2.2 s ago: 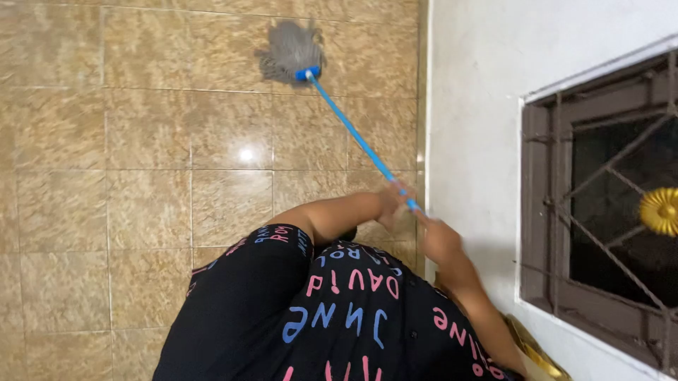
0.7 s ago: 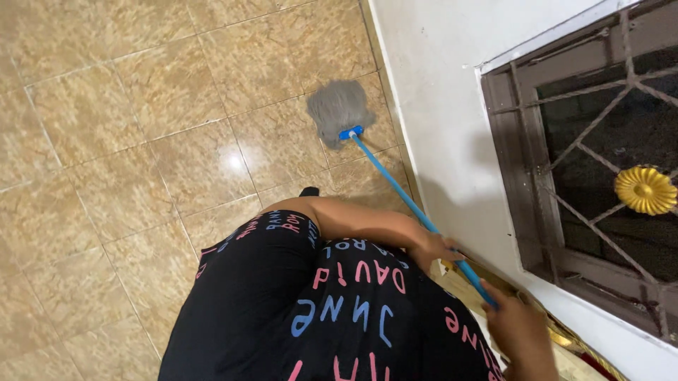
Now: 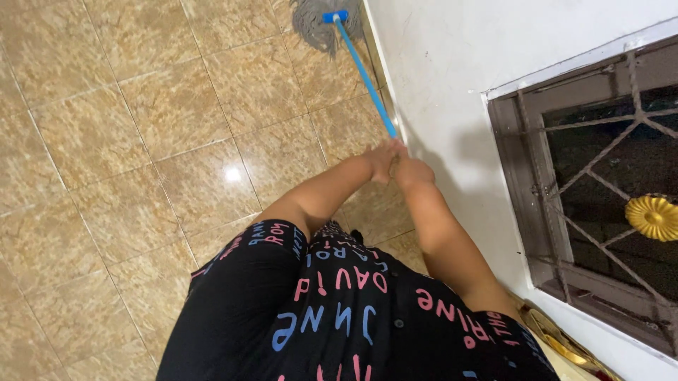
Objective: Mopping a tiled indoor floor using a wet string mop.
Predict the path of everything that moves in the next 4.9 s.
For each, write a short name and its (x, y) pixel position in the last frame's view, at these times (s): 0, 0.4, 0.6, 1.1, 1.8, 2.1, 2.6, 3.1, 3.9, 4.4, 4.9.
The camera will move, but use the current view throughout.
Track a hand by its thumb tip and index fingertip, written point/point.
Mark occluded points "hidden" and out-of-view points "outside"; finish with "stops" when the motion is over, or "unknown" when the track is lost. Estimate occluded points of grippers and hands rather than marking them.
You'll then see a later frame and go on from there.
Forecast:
grey string mop with blue handle: (359, 65) (415, 155) (424, 145) (394, 17) (418, 129) (401, 76) (376, 11) (407, 119) (328, 9) (412, 111) (333, 74)
left hand: (385, 185)/(407, 144) (436, 262)/(468, 247) (430, 233)/(479, 228) (414, 176)/(419, 149) (424, 195)/(440, 172) (412, 167)/(423, 136) (400, 163)/(403, 144) (427, 170)/(442, 141) (394, 142)/(391, 120) (450, 152)/(466, 112) (437, 136)/(437, 127)
right hand: (403, 159)/(404, 145) (475, 285)/(482, 262) (496, 252)/(504, 232) (424, 99)/(430, 82) (525, 209)/(523, 194) (490, 116)/(495, 120) (415, 90)/(416, 91) (531, 184)/(527, 167) (386, 85)/(387, 74) (572, 166)/(551, 144) (437, 130)/(430, 125)

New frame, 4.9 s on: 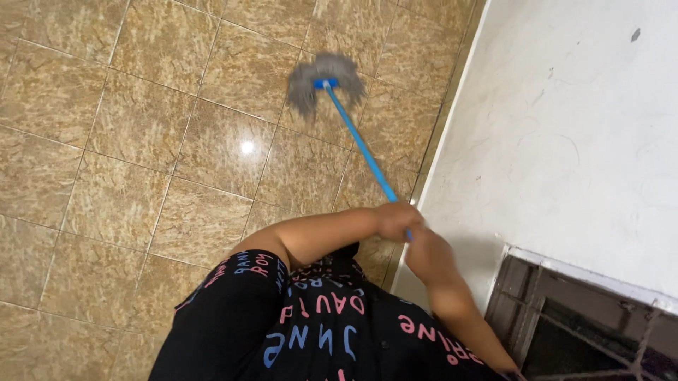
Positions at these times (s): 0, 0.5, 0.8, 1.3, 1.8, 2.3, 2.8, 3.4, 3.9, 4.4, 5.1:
grey string mop with blue handle: (357, 138) (298, 66) (335, 149) (281, 157) (231, 111) (339, 178) (310, 181) (326, 171) (344, 193) (187, 147) (315, 173)
left hand: (409, 240)/(413, 233) (348, 186)/(367, 169) (383, 238)/(412, 221) (337, 207)/(334, 200) (294, 161)/(289, 157) (377, 211)/(369, 203) (351, 202)/(352, 201) (376, 199)/(367, 194) (352, 208)/(347, 201) (255, 168)/(256, 167) (339, 212)/(338, 205)
right hand: (413, 239)/(409, 230) (349, 168)/(344, 146) (425, 258)/(419, 232) (352, 228)/(354, 216) (309, 191)/(302, 178) (379, 214)/(388, 220) (410, 224)/(397, 228) (409, 235)/(400, 233) (343, 205)/(343, 203) (261, 181)/(260, 186) (304, 214)/(300, 214)

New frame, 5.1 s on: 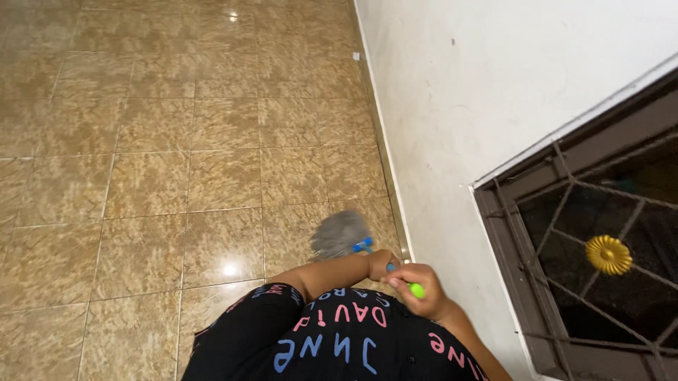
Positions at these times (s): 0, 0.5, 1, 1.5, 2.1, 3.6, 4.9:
grey string mop with blue handle: (371, 252) (314, 254) (264, 261) (390, 247) (306, 256) (331, 254) (396, 224)
left hand: (396, 282)/(392, 277) (367, 273)/(360, 269) (315, 271)/(314, 269) (406, 275)/(404, 270) (351, 269)/(346, 269) (370, 274)/(367, 272) (428, 263)/(425, 262)
right hand: (391, 281)/(387, 282) (397, 259)/(390, 261) (348, 278)/(343, 280) (408, 275)/(401, 272) (388, 256)/(383, 259) (413, 266)/(406, 265) (473, 275)/(465, 273)

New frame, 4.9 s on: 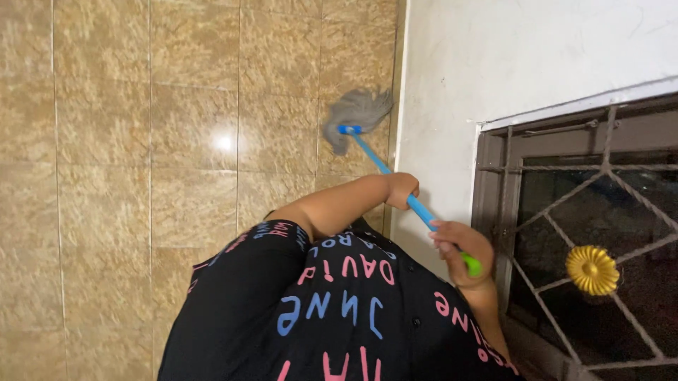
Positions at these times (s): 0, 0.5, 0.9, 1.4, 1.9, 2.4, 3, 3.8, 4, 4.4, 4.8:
grey string mop with blue handle: (379, 163) (261, 142) (328, 135) (411, 159) (249, 205) (221, 190) (346, 197) (238, 180) (325, 179) (435, 192) (356, 201)
left hand: (404, 204)/(402, 202) (317, 177)/(313, 175) (386, 163)/(382, 160) (437, 197)/(435, 194) (312, 217)/(312, 216) (305, 205)/(303, 205) (384, 232)/(378, 229) (310, 199)/(305, 204) (381, 206)/(372, 209) (448, 235)/(445, 230) (396, 237)/(394, 232)
right hand: (443, 239)/(435, 235) (351, 208)/(343, 208) (423, 201)/(413, 197) (463, 223)/(453, 221) (352, 228)/(346, 230) (322, 245)/(313, 243) (363, 265)/(357, 260) (334, 245)/(326, 247) (408, 265)/(396, 261) (478, 268)/(471, 260) (463, 261)/(451, 258)

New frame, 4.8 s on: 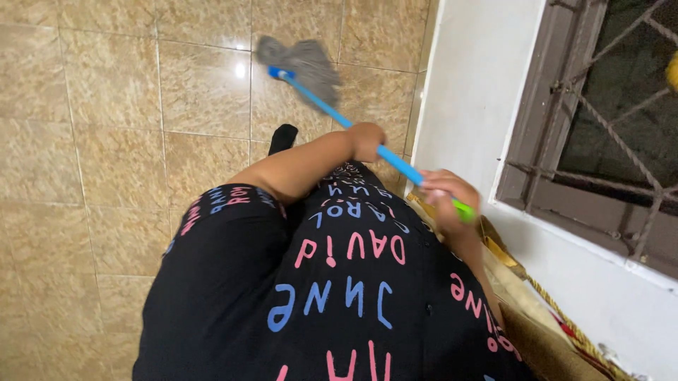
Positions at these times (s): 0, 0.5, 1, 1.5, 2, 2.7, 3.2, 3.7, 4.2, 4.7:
grey string mop with blue handle: (333, 113) (339, 103) (393, 129) (210, 94) (246, 87) (351, 114) (196, 76) (300, 90) (407, 119) (275, 90)
left hand: (377, 159)/(376, 153) (400, 138)/(393, 137) (423, 172)/(416, 167) (286, 132)/(282, 131) (329, 131)/(321, 129) (381, 163)/(378, 162) (275, 117)/(273, 114) (352, 121)/(353, 118) (420, 155)/(411, 150) (325, 116)/(324, 109)
right hand: (438, 191)/(425, 187) (438, 194)/(422, 188) (452, 211)/(446, 205) (305, 167)/(296, 167) (334, 180)/(328, 178) (399, 207)/(399, 205) (294, 153)/(285, 151) (391, 159)/(382, 159) (438, 191)/(433, 188) (373, 152)/(367, 151)

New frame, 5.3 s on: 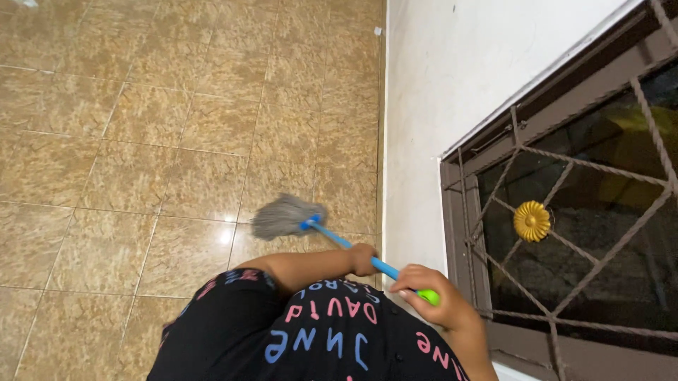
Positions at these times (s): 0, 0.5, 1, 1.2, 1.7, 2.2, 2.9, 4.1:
grey string mop with blue handle: (341, 241) (374, 239) (359, 179) (342, 190) (291, 172) (283, 188) (239, 161) (218, 157)
left hand: (382, 272)/(371, 269) (392, 275)/(390, 273) (360, 244)/(367, 235) (374, 252)/(367, 243) (319, 232)/(319, 225) (336, 237)/(327, 232) (282, 213)/(280, 208) (266, 207)/(266, 203)
right hand: (402, 297)/(394, 292) (416, 306)/(407, 302) (357, 243)/(359, 242) (367, 251)/(371, 254) (308, 227)/(308, 226) (329, 231)/(329, 234) (266, 208)/(265, 208) (251, 204)/(249, 203)

